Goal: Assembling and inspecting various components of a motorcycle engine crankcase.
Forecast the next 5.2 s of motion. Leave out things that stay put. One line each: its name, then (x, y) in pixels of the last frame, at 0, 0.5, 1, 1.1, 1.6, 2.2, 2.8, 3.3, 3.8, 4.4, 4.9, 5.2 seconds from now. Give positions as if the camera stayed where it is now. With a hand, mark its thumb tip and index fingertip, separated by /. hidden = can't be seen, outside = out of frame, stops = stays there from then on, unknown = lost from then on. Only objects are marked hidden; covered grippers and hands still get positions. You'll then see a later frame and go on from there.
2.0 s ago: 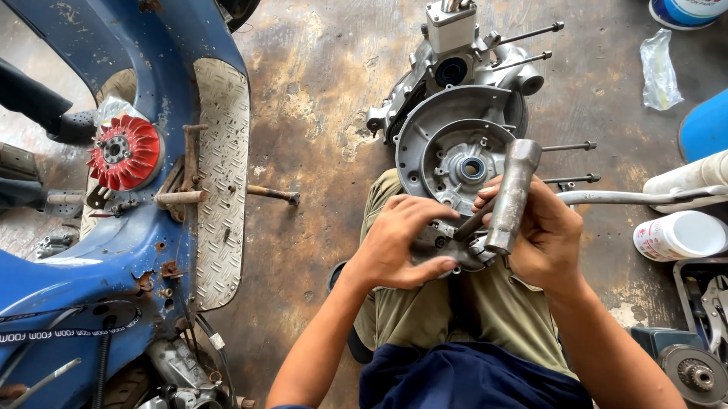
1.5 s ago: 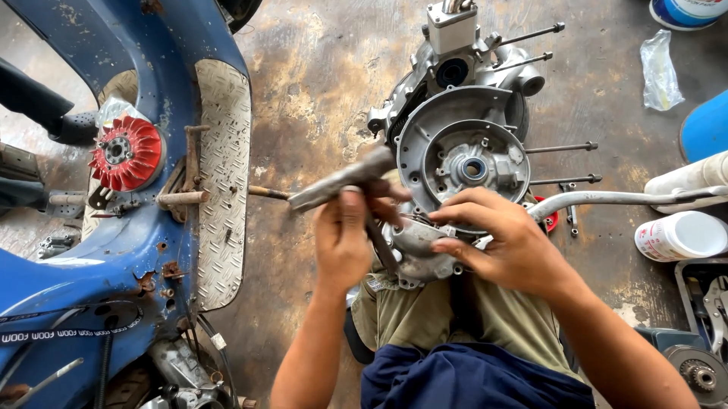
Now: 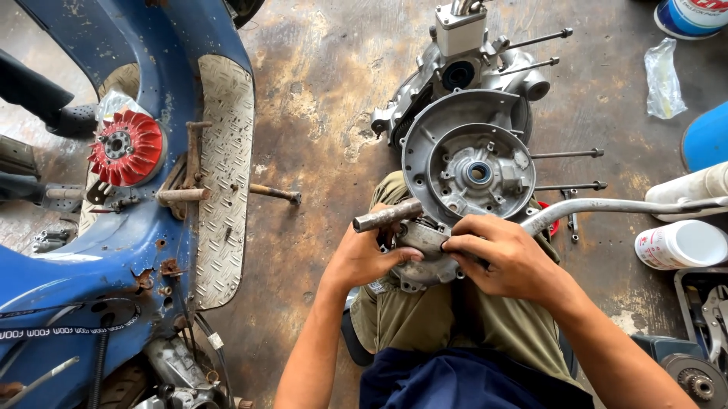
T-handle socket wrench: (388, 216) (396, 218) (399, 220) (398, 221) (399, 223) (397, 223) (398, 224) (392, 226) (388, 227) (405, 230) (406, 232) (307, 200)
left hand: (428, 258)/(402, 228) (435, 268)/(412, 217) (439, 267)/(416, 221) (440, 268)/(415, 220) (441, 266)/(417, 221) (439, 264)/(411, 227) (439, 268)/(416, 217) (438, 268)/(414, 222) (438, 269)/(415, 225) (440, 269)/(413, 223) (439, 268)/(413, 226) (325, 215)/(324, 205)
right hand: (454, 250)/(446, 247) (450, 251)/(447, 245) (454, 250)/(447, 251) (453, 252)/(446, 251) (449, 251)/(447, 248) (450, 250)/(448, 253) (469, 241)/(457, 237) (455, 251)/(446, 249) stops

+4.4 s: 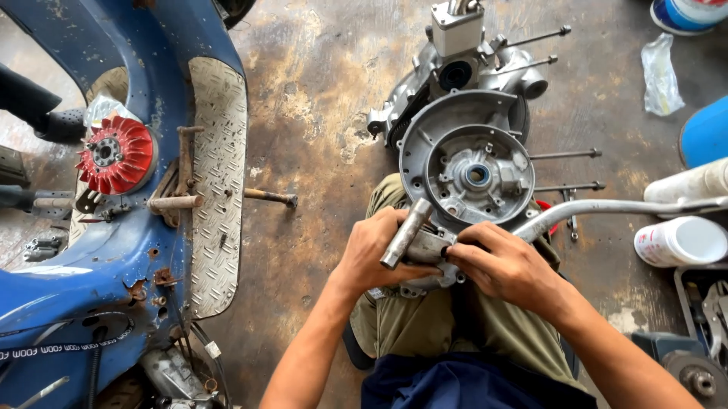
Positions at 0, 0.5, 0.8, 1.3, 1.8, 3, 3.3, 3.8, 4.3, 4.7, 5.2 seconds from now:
T-handle socket wrench: (406, 233) (406, 234) (309, 201) (340, 223) stops
left hand: (441, 271)/(413, 224) (440, 270)/(413, 227) (323, 217)/(322, 207) (340, 232)/(335, 227) (391, 232)/(375, 182) (447, 263)/(438, 219) (448, 258)/(440, 229) (442, 261)/(440, 228) (440, 266)/(439, 211) (450, 264)/(390, 214) (452, 252)/(393, 217)
right hand: (455, 254)/(453, 253) (455, 251)/(450, 251) (453, 255)/(447, 252) (447, 249)/(442, 248) (451, 248)/(448, 246) (455, 250)/(451, 252) (454, 251)/(453, 248) (451, 252)/(453, 247) (457, 250)/(457, 242) (454, 249)/(456, 227) (453, 246)/(450, 234)

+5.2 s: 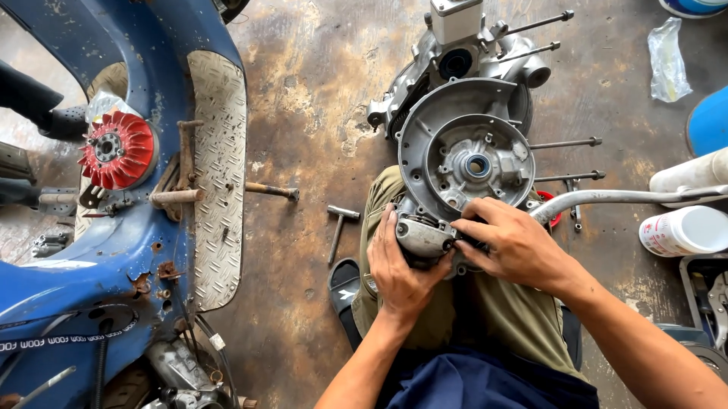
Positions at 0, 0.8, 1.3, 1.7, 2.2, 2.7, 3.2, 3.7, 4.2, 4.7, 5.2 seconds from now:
left hand: (459, 249)/(398, 213) (459, 248)/(400, 213) (455, 247)/(399, 209) (458, 245)/(400, 209) (459, 247)/(401, 210) (462, 246)/(402, 211) (458, 245)/(401, 209) (462, 250)/(406, 210) (461, 251)/(405, 212) (460, 249)/(401, 211) (468, 259)/(408, 195)
right hand: (459, 242)/(456, 230) (462, 240)/(451, 225) (506, 266)/(488, 250) (494, 292)/(489, 289) (493, 288)/(488, 286) (479, 250)/(471, 241) (463, 253)/(453, 247) (464, 250)/(458, 246) (461, 250)/(456, 243) (470, 231)/(465, 225) (504, 202)/(492, 205)

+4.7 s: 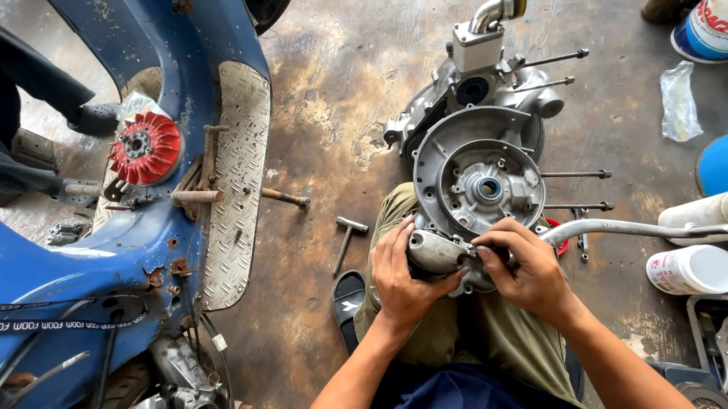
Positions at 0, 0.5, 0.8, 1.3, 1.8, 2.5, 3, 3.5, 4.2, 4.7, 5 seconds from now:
small gray gear selector housing: (437, 251) (442, 245) (424, 223) (444, 219) (439, 219) (536, 219) (523, 205) (504, 209) (489, 221) (531, 241) (552, 239)
small dark bolt: hidden (511, 220) (497, 218) hidden hidden (600, 247) (636, 267) (578, 259) hidden hidden hidden
left hand: (470, 265)/(415, 223) (480, 275)/(424, 208) (424, 246)/(415, 201) (456, 243)/(426, 189) (449, 238)/(416, 192) (544, 252)/(491, 176) (518, 236)/(484, 167) (495, 239)/(472, 181) (452, 212)/(451, 177) (512, 239)/(502, 197) (539, 240)/(523, 198)
right hand: (481, 248)/(476, 242) (517, 222)/(505, 225) (504, 222)/(494, 220) (486, 221)/(477, 215) (470, 223)/(470, 204) (601, 256)/(603, 249) (642, 280)/(638, 269) (586, 264)/(581, 256) (559, 247)/(562, 244) (558, 243)/(563, 246) (554, 242)/(560, 244)

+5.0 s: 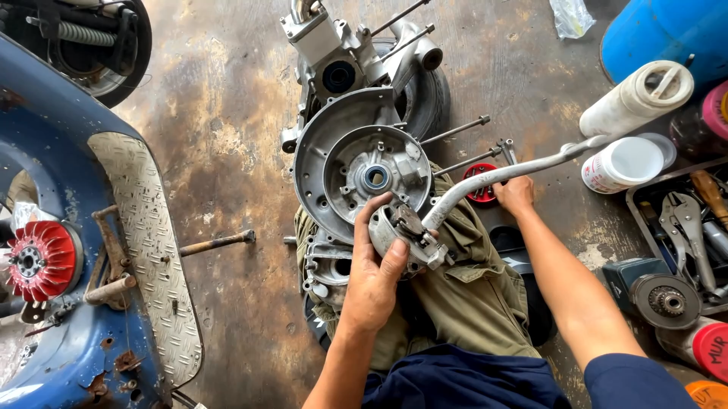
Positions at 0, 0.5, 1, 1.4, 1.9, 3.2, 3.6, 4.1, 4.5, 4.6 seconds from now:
small gray gear selector housing: (405, 235) (457, 245) (552, 218) (520, 197) (512, 206) (503, 215) stops
crankcase half with kickstart lever: (371, 182) (371, 182) (371, 182) (371, 182) (371, 182) (366, 195) stops
left hand: (400, 236)/(385, 190) (464, 259)/(444, 203) (551, 223)/(533, 167) (522, 205)/(510, 172) (462, 190)/(464, 149) (296, 205)/(276, 174) stops
right hand: (497, 180)/(504, 179) (510, 186)/(497, 188) (530, 257)/(549, 197) (514, 214)/(531, 189) (515, 219)/(523, 191) (444, 214)/(453, 177) (473, 210)/(461, 171) (451, 207)/(437, 172) (437, 200)/(428, 177) (435, 195)/(430, 177)

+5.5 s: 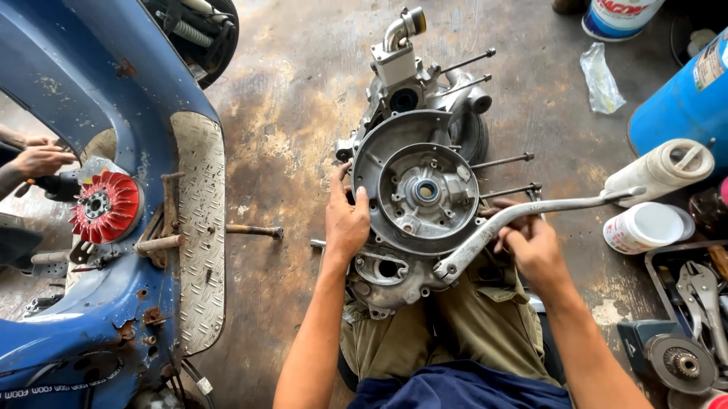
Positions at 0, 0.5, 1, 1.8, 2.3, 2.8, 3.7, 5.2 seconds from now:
crankcase half with kickstart lever: (421, 197) (421, 165) (405, 78) (409, 151) (410, 150) (421, 133) (425, 125) (439, 119)
left hand: (364, 190)/(353, 161) (333, 145)/(298, 99) (254, 14)/(290, 18) (334, 148)/(350, 149) (334, 146)/(354, 148) (350, 125)/(370, 131) (353, 117)/(367, 119) (359, 108)/(379, 117)
right hand: (504, 231)/(495, 202) (534, 199)/(529, 171) (555, 17)/outside (472, 152)/(461, 153) (473, 158)/(460, 154) (485, 141)/(472, 139) stops

